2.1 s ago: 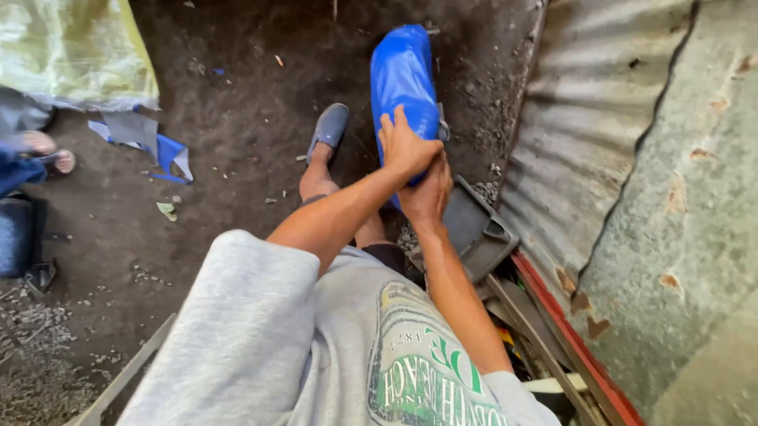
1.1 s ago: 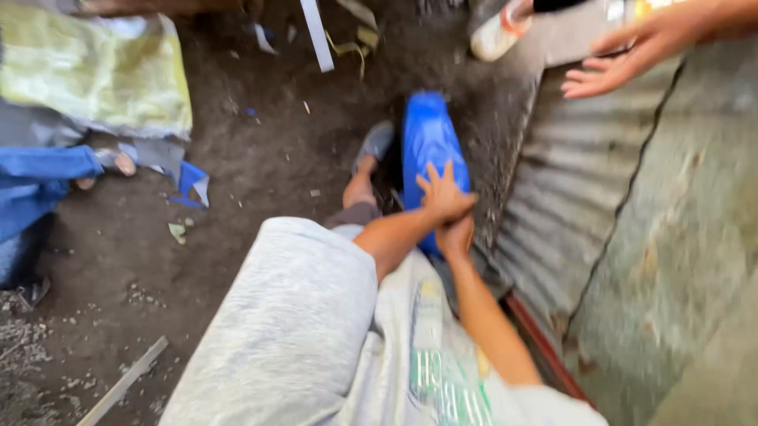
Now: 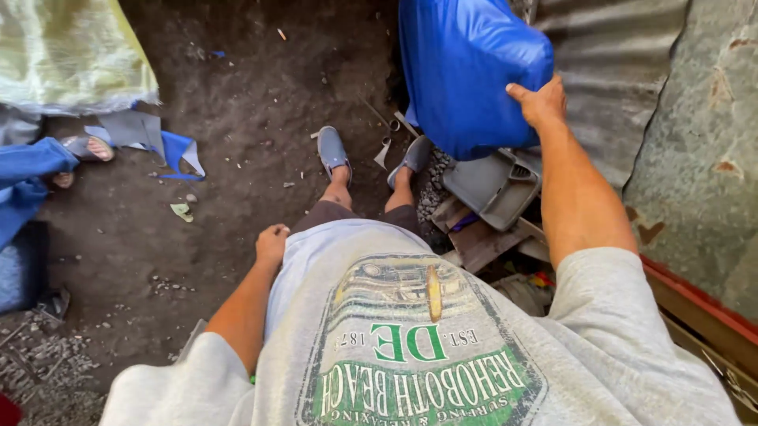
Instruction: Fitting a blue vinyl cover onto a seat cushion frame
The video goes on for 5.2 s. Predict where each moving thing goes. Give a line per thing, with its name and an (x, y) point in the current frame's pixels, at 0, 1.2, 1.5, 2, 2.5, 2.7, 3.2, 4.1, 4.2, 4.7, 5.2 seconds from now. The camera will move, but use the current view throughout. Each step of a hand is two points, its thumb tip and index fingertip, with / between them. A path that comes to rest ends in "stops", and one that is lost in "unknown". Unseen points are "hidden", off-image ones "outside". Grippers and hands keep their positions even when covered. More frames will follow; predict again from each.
seat cushion with blue vinyl cover: (468, 69) (457, 58) (476, 60) (478, 65) (475, 60) (476, 67) (493, 61) (491, 49) (481, 53) (475, 40) (437, 49)
left hand: (288, 228)/(286, 225) (329, 239)/(325, 235) (328, 241)/(325, 236) (337, 210)/(336, 220) (309, 219)/(309, 223) (311, 210)/(312, 214) (313, 205)/(314, 209) (524, 77)/(493, 31) (514, 82)/(486, 36) (496, 89)/(472, 35) (413, 93)/(375, 52)
right hand: (508, 86)/(552, 77) (524, 81)/(574, 79) (525, 80)/(579, 76) (526, 84)/(582, 79) (527, 84)/(567, 82) (524, 88)/(558, 85) (547, 80)/(575, 75) (487, 119)/(515, 79) (523, 108)/(569, 74) (465, 125)/(508, 100) (390, 149)/(426, 109)

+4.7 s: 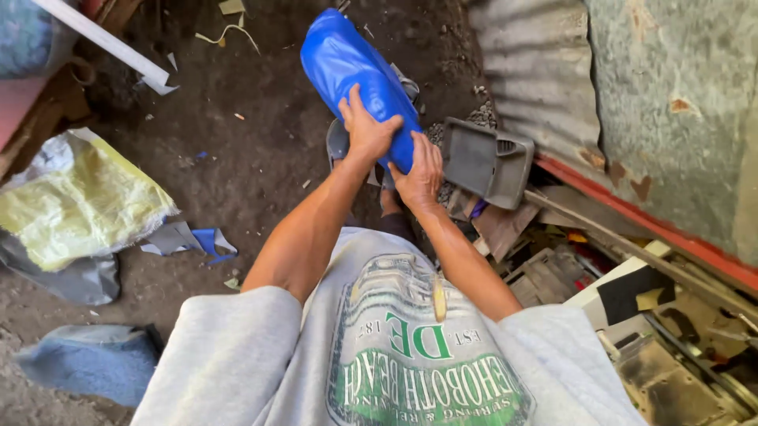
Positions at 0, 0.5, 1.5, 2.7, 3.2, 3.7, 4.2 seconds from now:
seat cushion with blue vinyl cover: (359, 90) (336, 106) (350, 118) (346, 123) (330, 119) (320, 110) (318, 92)
left hand: (400, 122)/(357, 84) (330, 156)/(287, 131) (338, 152)/(297, 127) (376, 176)/(373, 166) (377, 161)/(372, 150) (290, 101)/(256, 91) (304, 87)/(263, 82)
right hand: (390, 164)/(413, 130) (332, 211)/(345, 167) (387, 151)/(378, 178) (393, 137)/(395, 167) (369, 171)/(372, 202) (354, 127)/(371, 132) (338, 86)/(347, 87)

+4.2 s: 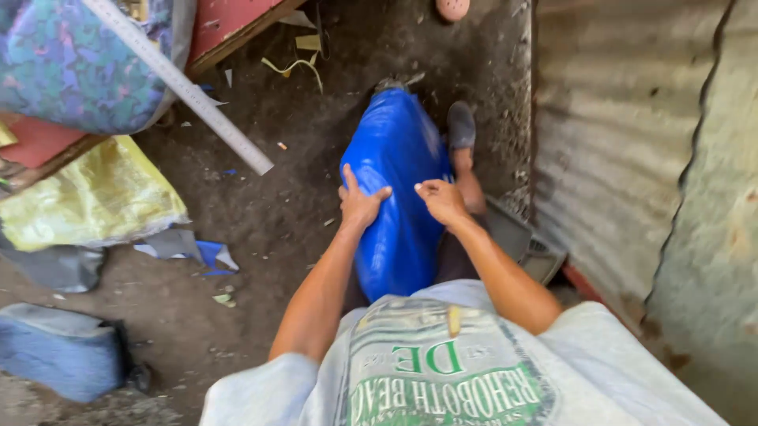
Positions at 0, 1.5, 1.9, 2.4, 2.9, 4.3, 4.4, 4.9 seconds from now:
left hand: (389, 190)/(345, 166) (388, 101)/(387, 97) (393, 89)/(392, 92) (390, 92)/(388, 95) (400, 88)/(398, 91) (391, 87)/(393, 90) (396, 88)/(397, 92) (378, 116)/(383, 119)
right hand: (418, 187)/(422, 184) (413, 101)/(415, 101) (418, 97)/(417, 104) (424, 96)/(421, 110) (414, 93)/(416, 107) (423, 100)/(422, 114) (425, 101)/(424, 116) (395, 74)/(398, 77)

